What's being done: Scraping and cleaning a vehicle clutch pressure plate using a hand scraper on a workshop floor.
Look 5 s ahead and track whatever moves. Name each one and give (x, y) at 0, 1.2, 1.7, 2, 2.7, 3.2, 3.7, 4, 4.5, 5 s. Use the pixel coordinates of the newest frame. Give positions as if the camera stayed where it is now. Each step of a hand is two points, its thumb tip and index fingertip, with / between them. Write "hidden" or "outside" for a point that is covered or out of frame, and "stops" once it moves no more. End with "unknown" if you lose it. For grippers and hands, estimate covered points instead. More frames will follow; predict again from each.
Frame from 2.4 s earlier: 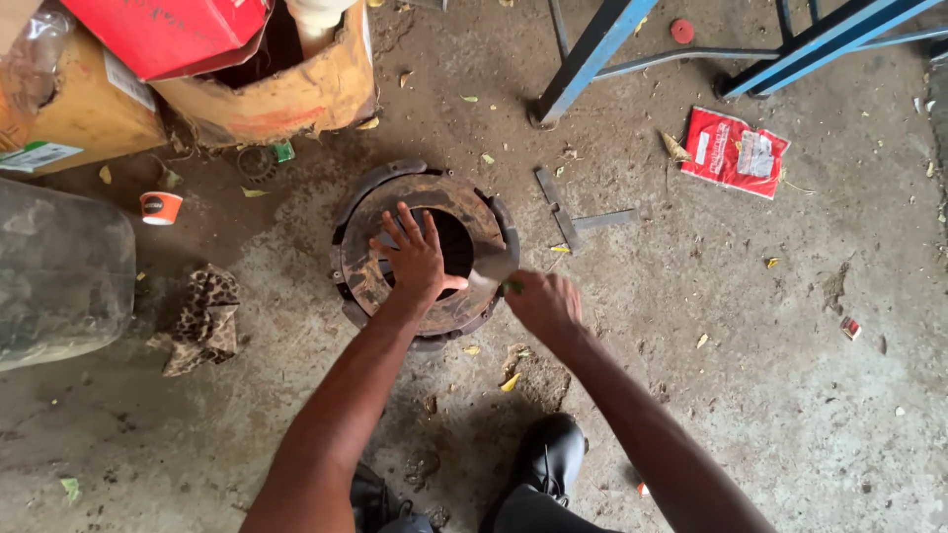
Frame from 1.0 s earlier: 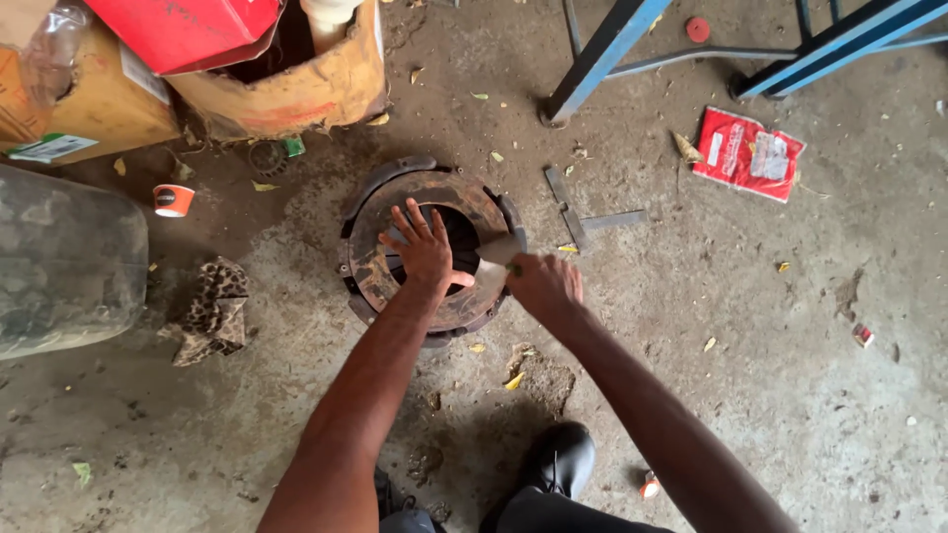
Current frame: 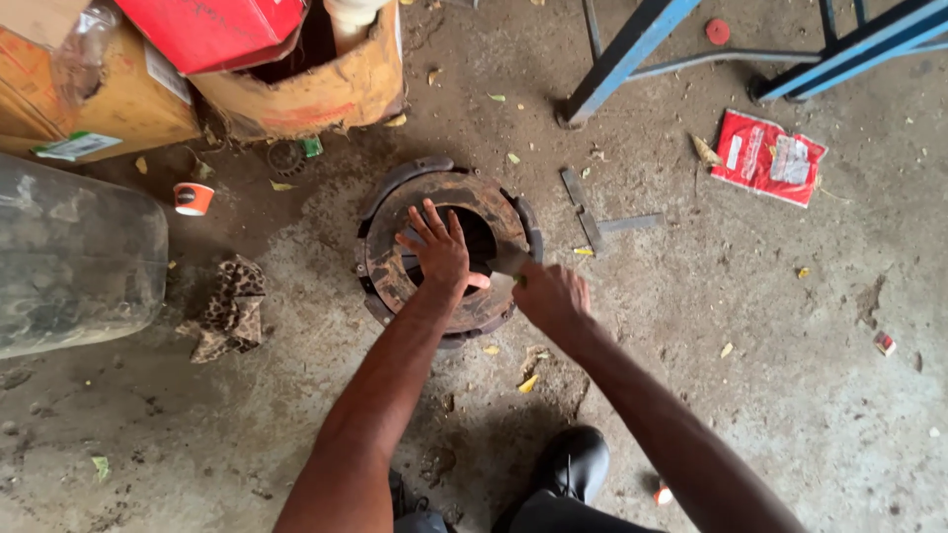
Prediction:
green-handled metal scraper: (517, 266) (507, 282) (530, 255) (529, 263) (532, 262) (539, 265) (536, 268) (531, 259) (529, 255) (533, 263)
right hand: (522, 283)/(524, 288) (515, 294)/(513, 296) (531, 267)/(530, 262) (535, 273)/(532, 268) (543, 273)/(534, 271) (545, 275)/(541, 266) (542, 281)/(539, 270) (532, 273)/(531, 272) (535, 269)/(533, 263) (535, 276)/(537, 270)

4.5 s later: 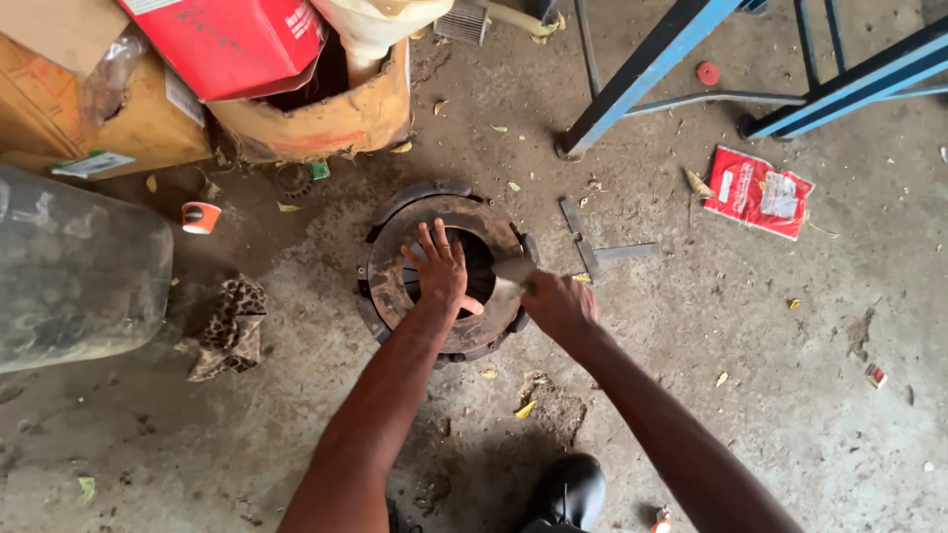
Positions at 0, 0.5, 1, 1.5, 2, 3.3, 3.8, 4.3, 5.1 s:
left hand: (479, 313)/(455, 236) (482, 317)/(457, 238) (481, 315)/(456, 236) (480, 314)/(455, 237) (480, 316)/(454, 240) (478, 317)/(455, 240) (479, 318)/(459, 240) (473, 322)/(463, 242) (462, 324)/(464, 244)

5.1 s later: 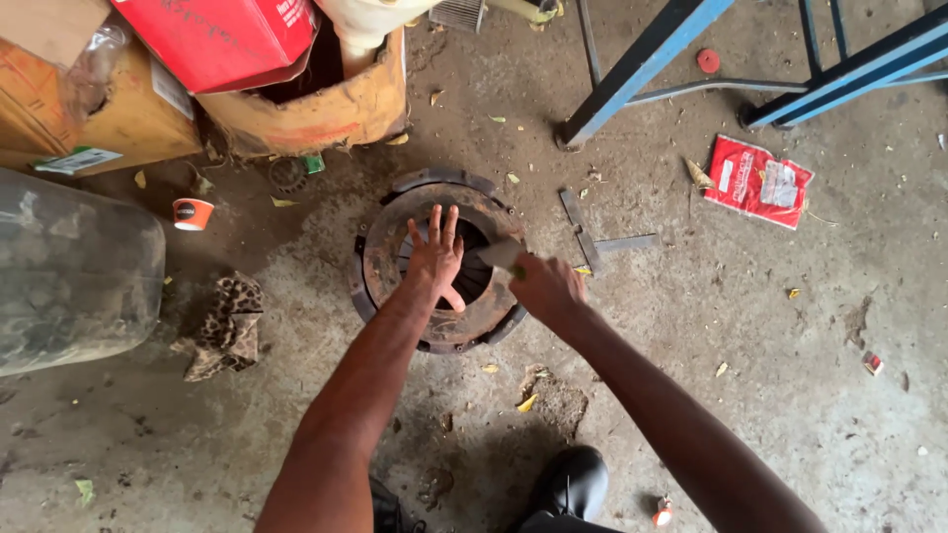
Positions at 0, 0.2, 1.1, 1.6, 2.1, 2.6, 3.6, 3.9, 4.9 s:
rusty round clutch pressure plate: (444, 261) (442, 259) (440, 261) (441, 257) (437, 249) (428, 249) (428, 253) (429, 250) (437, 254)
green-handled metal scraper: (511, 262) (512, 266) (509, 266) (503, 250) (519, 265) (508, 252) (517, 290) (507, 243) (518, 267)
left hand: (456, 314)/(456, 233) (455, 315)/(454, 235) (456, 315)/(452, 236) (452, 312)/(450, 231) (480, 274)/(472, 266) (477, 280)/(470, 278) (455, 294)/(447, 299) (463, 293)/(458, 291) (452, 312)/(447, 306)
right hand: (515, 273)/(516, 266) (515, 281)/(518, 272) (519, 277)/(520, 269) (508, 256)/(511, 256) (523, 281)/(520, 278) (511, 266)/(508, 263) (524, 300)/(517, 299) (509, 256)/(507, 243) (519, 285)/(520, 278)

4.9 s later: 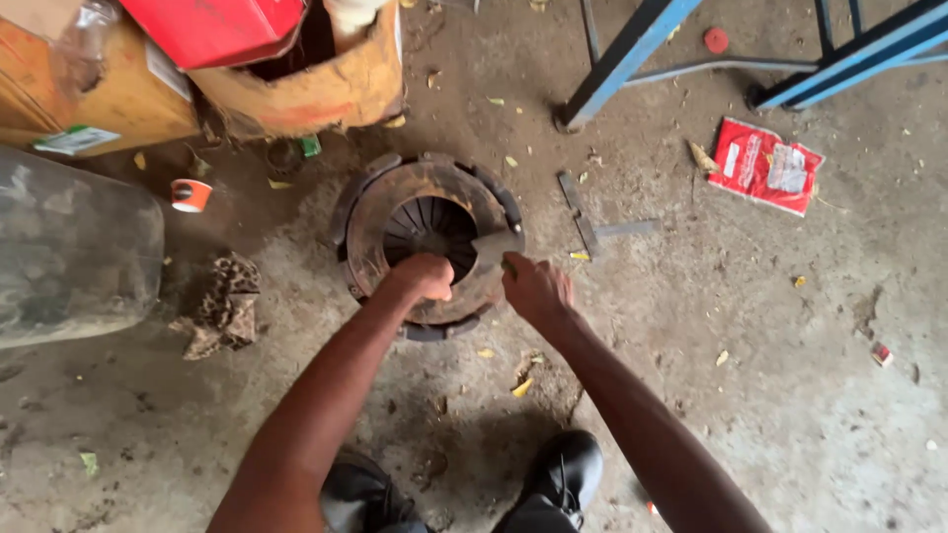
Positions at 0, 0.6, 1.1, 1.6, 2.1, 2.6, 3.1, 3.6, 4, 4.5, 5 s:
rusty round clutch pressure plate: (428, 244) (423, 251) (435, 244) (427, 243) (425, 244) (413, 249) (409, 248) (415, 249) (413, 252) (411, 251) (408, 260)
green-handled metal scraper: (505, 256) (487, 225) (500, 243) (490, 239) (481, 222) (492, 257) (488, 263) (490, 260) (487, 252) (484, 244) (489, 252)
left hand: (443, 302)/(438, 296) (470, 280)/(463, 269) (441, 294)/(446, 291) (439, 292)/(445, 290) (462, 277)/(455, 276) (429, 300)/(425, 299) (460, 285)/(450, 283) (458, 283)/(444, 291) (457, 286)/(452, 283) (457, 288)/(448, 289) (453, 302)/(442, 296)
right hand: (506, 274)/(508, 268) (488, 234)/(488, 221) (502, 255)/(501, 248) (493, 250)/(489, 241) (485, 235)/(481, 223) (498, 272)/(496, 261) (495, 272)/(489, 263) (491, 270)/(489, 256) (492, 262)/(488, 254) (490, 252)/(486, 251) (494, 260)/(490, 254)

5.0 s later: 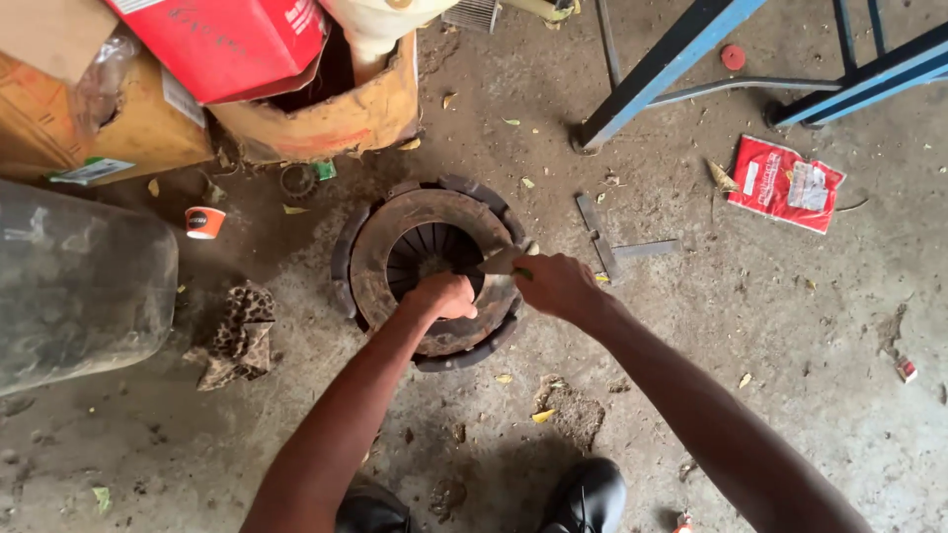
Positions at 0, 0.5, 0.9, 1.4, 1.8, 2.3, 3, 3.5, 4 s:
rusty round clutch pressure plate: (428, 271) (432, 279) (429, 284) (431, 285) (412, 286) (408, 282) stops
green-handled metal scraper: (514, 268) (507, 284) (500, 290) (506, 285) (510, 292) (502, 267) (512, 242) (511, 230) (508, 248)
left hand: (473, 316)/(461, 309) (469, 325)/(460, 308) (467, 324)/(460, 318) (467, 330)/(457, 324) (452, 331)/(442, 318) (447, 315)/(442, 306) (452, 277)/(456, 270) (454, 290)/(470, 277) (454, 284)/(465, 281)
right hand: (519, 277)/(515, 270) (517, 291)/(509, 284) (511, 294)/(511, 287) (519, 297)/(516, 289) (523, 298)/(520, 291) (517, 266)/(516, 263) (502, 256)/(506, 269) (504, 237)/(502, 238) (493, 260)/(498, 257)

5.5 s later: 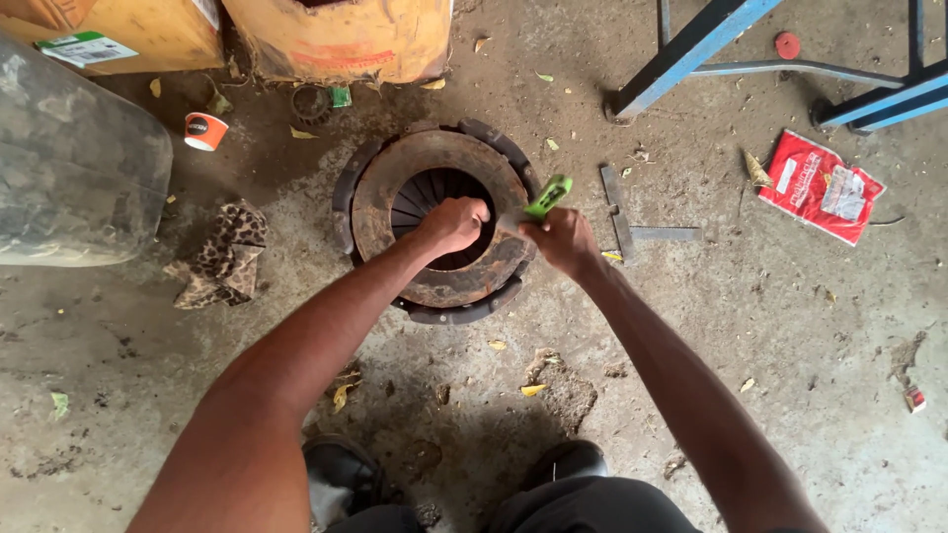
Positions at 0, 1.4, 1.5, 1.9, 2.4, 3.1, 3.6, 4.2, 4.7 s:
green-handled metal scraper: (536, 207) (543, 216) (544, 220) (541, 225) (544, 222) (534, 232) (529, 235) (525, 243) (515, 245)
left hand: (471, 227)/(483, 220) (463, 231)/(478, 224) (466, 239)/(475, 239) (465, 249)/(468, 253) (469, 245)/(474, 247) (460, 248)/(468, 251) (461, 245)/(462, 249) (450, 251)/(453, 256) (460, 245)/(460, 249)
right hand: (528, 227)/(526, 219) (530, 235)/(534, 236) (534, 237)/(542, 246) (527, 244)/(531, 233) (527, 242)/(526, 239) (514, 254)/(514, 247) (512, 259)/(516, 266) (516, 253)/(517, 264) (506, 257)/(506, 263)

